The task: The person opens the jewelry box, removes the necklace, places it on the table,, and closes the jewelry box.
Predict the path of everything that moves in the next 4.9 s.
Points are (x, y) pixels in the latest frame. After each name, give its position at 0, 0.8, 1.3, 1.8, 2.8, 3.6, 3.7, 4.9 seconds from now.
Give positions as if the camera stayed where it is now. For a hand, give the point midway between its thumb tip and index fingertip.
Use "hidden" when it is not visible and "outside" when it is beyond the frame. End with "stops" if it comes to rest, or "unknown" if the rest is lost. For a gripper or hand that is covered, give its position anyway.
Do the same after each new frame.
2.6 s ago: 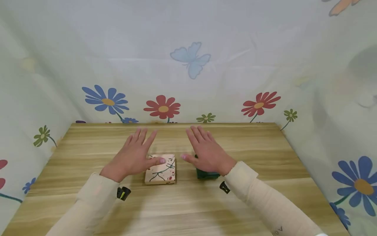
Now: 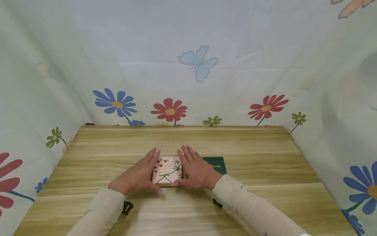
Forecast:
floral jewelry box lid: (167, 170) (167, 171) (168, 171) (168, 172) (168, 170) (168, 167) (168, 166) (168, 160)
left hand: (159, 168) (157, 169) (158, 170) (158, 171) (158, 169) (157, 167) (157, 166) (158, 160)
right hand: (173, 164) (171, 171) (171, 172) (171, 173) (172, 170) (171, 166) (171, 165) (170, 160)

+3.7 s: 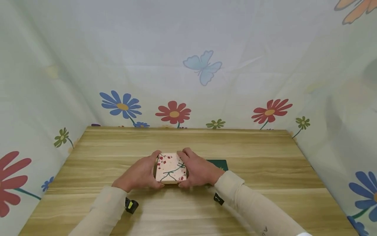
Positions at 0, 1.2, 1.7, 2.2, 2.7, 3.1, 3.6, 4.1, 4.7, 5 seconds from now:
floral jewelry box lid: (171, 168) (172, 162) (172, 158) (173, 157) (173, 156) (173, 155) (171, 157) (171, 155) stops
left hand: (161, 167) (162, 161) (161, 156) (161, 154) stops
right hand: (174, 167) (174, 161) (174, 158) (175, 156) stops

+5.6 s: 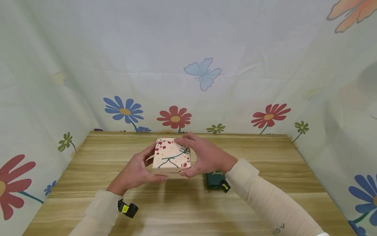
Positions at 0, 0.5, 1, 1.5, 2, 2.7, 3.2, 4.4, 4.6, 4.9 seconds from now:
floral jewelry box lid: (172, 155) (172, 155) (175, 154) (177, 153) (180, 153) (183, 153) (186, 152) (191, 150) stops
jewelry box base with silver necklace: (170, 174) (168, 174) (165, 165) (164, 162) (163, 161) (161, 160) (158, 160) (149, 158) (148, 158) (146, 159)
left hand: (161, 156) (160, 157) (159, 158) (156, 157) (154, 158) (151, 157) (148, 157) (140, 156) (139, 156) (136, 157)
right hand: (174, 156) (174, 156) (176, 156) (179, 155) (182, 154) (185, 155) (187, 154) (192, 152) stops

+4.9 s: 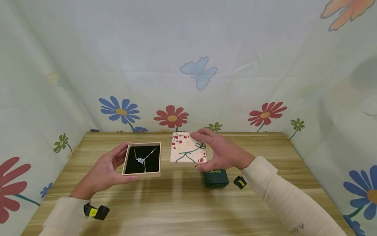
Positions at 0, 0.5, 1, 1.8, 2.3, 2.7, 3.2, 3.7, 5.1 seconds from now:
jewelry box base with silver necklace: (143, 159) (138, 162) (135, 162) (136, 165) (135, 166) stops
left hand: (133, 157) (128, 159) (125, 160) (125, 161) (125, 162) (125, 163) (126, 163) stops

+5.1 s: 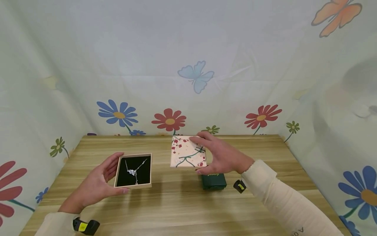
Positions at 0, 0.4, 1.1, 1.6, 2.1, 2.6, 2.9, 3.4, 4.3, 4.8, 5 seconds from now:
jewelry box base with silver necklace: (134, 171) (134, 172) (134, 175) (135, 176) (135, 176) (136, 176) (136, 177) (136, 177) (136, 178) stops
left hand: (125, 168) (125, 170) (126, 172) (126, 173) (127, 174) (128, 174) (128, 174) (128, 174) (128, 175) stops

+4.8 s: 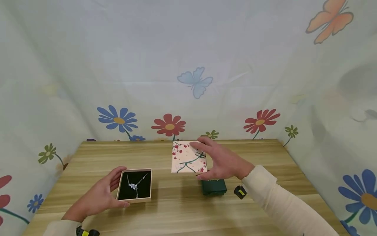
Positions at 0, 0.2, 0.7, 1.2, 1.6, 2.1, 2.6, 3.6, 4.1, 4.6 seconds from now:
left hand: (127, 182) (127, 182) (128, 183) (129, 183) (129, 184) (129, 185) (128, 186) (128, 188) stops

